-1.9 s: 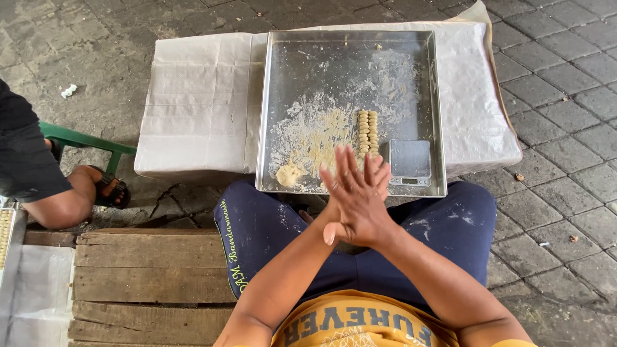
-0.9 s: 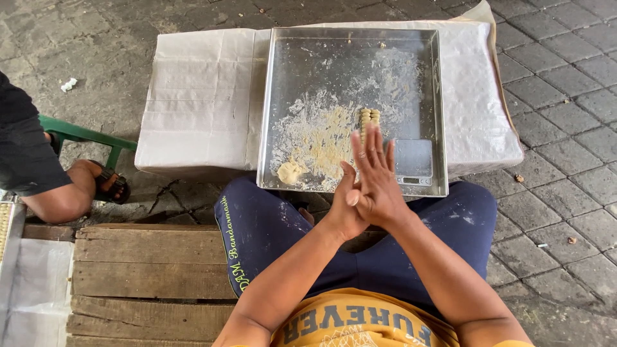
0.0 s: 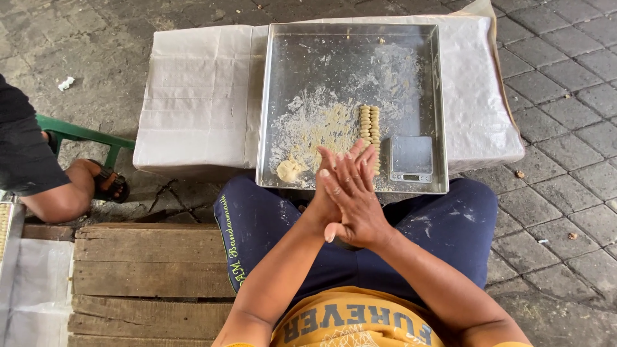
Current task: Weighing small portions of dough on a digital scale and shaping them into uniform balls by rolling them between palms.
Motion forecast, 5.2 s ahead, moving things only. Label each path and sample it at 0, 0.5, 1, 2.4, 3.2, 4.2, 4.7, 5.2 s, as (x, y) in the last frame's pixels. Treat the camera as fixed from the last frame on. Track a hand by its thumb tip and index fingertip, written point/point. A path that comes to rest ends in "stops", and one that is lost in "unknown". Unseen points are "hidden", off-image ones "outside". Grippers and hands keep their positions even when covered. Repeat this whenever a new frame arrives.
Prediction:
left hand: (311, 152)/(362, 140) (323, 231)/(324, 157) (338, 187)/(386, 159) (311, 152)/(374, 138) (320, 156)/(374, 154) (317, 146)/(371, 138) (321, 155)/(353, 146) (308, 166)/(322, 162)
right hand: (327, 244)/(323, 171) (341, 215)/(343, 144) (342, 210)/(339, 139) (319, 249)/(317, 176) (342, 212)/(353, 142) (335, 204)/(347, 138) (340, 190)/(336, 177) (364, 167)/(365, 164)

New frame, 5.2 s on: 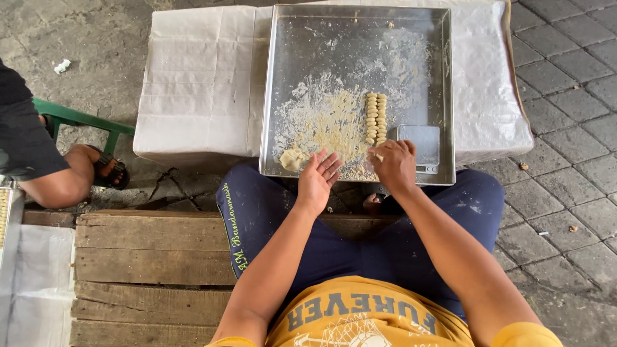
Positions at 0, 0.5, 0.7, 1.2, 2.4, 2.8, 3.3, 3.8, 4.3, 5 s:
large dough lump: (293, 159) (293, 159) (293, 159) (296, 156) (319, 166) (316, 164) (325, 166) (296, 154) (292, 151) (323, 163)
small oval dough piece: (379, 157) hidden hidden hidden (372, 142) stops
small dough piece: hidden hidden hidden hidden hidden hidden hidden (372, 157) (375, 159) (339, 171)
left hand: (312, 153)/(326, 149) (316, 156)/(328, 151) (314, 155)/(325, 149) (310, 168)/(298, 144) (325, 161)/(331, 167) (315, 155)/(319, 169) (333, 160)/(330, 166) (298, 150)/(299, 158) (301, 146)/(295, 150) (336, 168)/(329, 163)
right hand: (369, 155)/(370, 151) (373, 144)/(374, 144) (374, 143)/(375, 141) (360, 154)/(361, 151) (329, 178)/(333, 171) (334, 180)/(332, 169) (340, 182)/(336, 175) (377, 155)/(370, 153) (374, 157)/(375, 154) (343, 170)/(341, 167)

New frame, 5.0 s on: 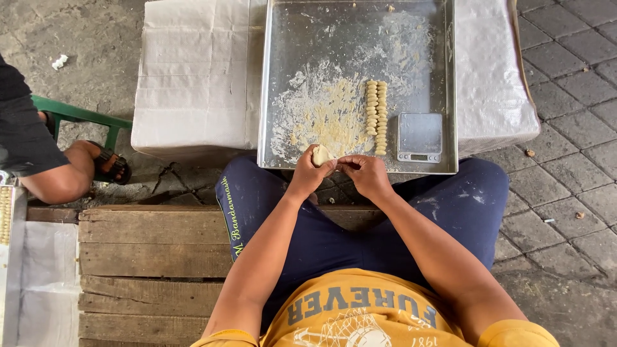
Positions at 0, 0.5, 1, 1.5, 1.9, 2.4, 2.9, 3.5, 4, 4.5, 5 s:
large dough lump: (320, 155) (309, 151) (299, 145) (300, 143) (302, 144) (301, 142) (306, 142) (298, 142) stops
small dough piece: (338, 163) (363, 148) (369, 156) (368, 156) (416, 133) (415, 137) (410, 141) hidden hidden hidden hidden
left hand: (334, 159)/(328, 155) (320, 154)/(314, 146) (309, 148)/(296, 138) (306, 152)/(295, 134) (308, 153)/(296, 133) (302, 150)/(290, 129) (312, 150)/(311, 133) (329, 148)/(347, 138) (326, 140)/(383, 151) (326, 147)/(386, 159) (327, 146)/(384, 155)
right hand: (342, 162)/(340, 159) (368, 153)/(359, 148) (369, 157)/(366, 151) (364, 156)/(365, 153) (413, 141)/(411, 131) (433, 139)/(435, 128) (406, 140)/(405, 141) (329, 167)/(333, 133) (333, 194)/(337, 123) (339, 204)/(341, 123) (340, 204)/(343, 127)

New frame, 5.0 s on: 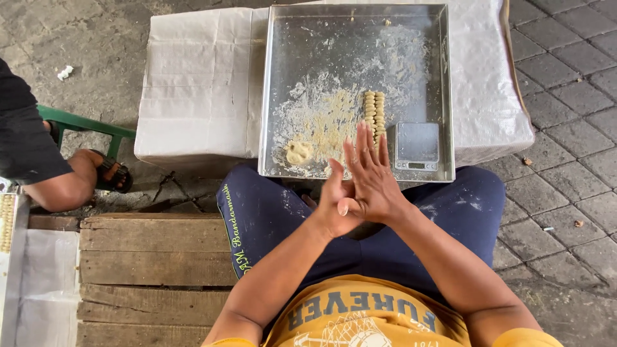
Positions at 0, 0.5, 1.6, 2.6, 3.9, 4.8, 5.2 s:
left hand: (328, 157)/(384, 166) (323, 160)/(380, 165) (331, 155)/(393, 164) (318, 144)/(378, 145) (338, 151)/(380, 140) (334, 146)/(385, 149) (314, 140)/(366, 129)
right hand: (341, 213)/(344, 139) (341, 218)/(345, 141) (344, 204)/(351, 125) (347, 207)/(351, 138) (326, 243)/(319, 159) (348, 202)/(359, 121) (337, 226)/(332, 154)

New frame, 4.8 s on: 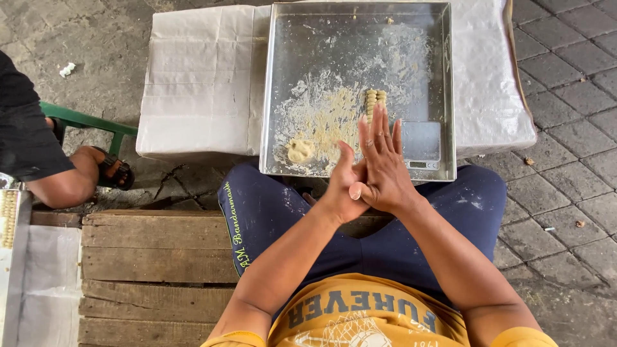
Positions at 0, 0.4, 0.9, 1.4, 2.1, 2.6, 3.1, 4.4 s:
left hand: (334, 143)/(386, 146) (314, 137)/(367, 125) (327, 135)/(380, 130) (341, 149)/(383, 135) (323, 131)/(373, 123) (320, 129)/(371, 121) (335, 149)/(388, 137) (319, 129)/(382, 122)
right hand: (349, 199)/(360, 118) (338, 223)/(333, 151) (331, 235)/(331, 156) (323, 243)/(319, 159) (340, 215)/(339, 142) (334, 229)/(328, 154) (332, 243)/(324, 161) (342, 211)/(347, 143)

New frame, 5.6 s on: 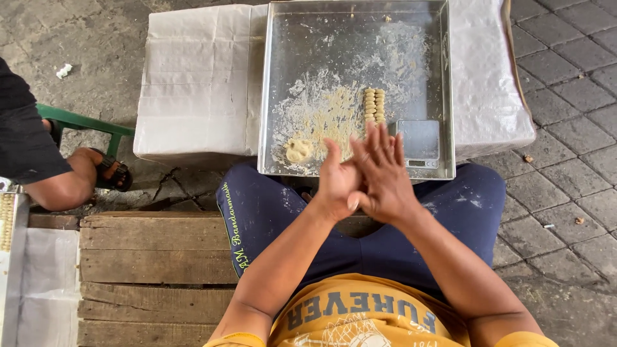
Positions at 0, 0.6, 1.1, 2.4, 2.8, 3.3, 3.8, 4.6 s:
left hand: (320, 138)/(381, 131) (323, 143)/(381, 137) (318, 126)/(376, 117) (348, 134)/(403, 135) (318, 133)/(379, 123) (313, 132)/(376, 125) (332, 153)/(379, 132) (318, 128)/(376, 119)
right hand: (349, 206)/(350, 135) (353, 195)/(363, 126) (347, 211)/(345, 137) (350, 196)/(356, 112) (345, 216)/(339, 144) (331, 234)/(323, 162) (320, 252)/(309, 171) (342, 212)/(338, 140)

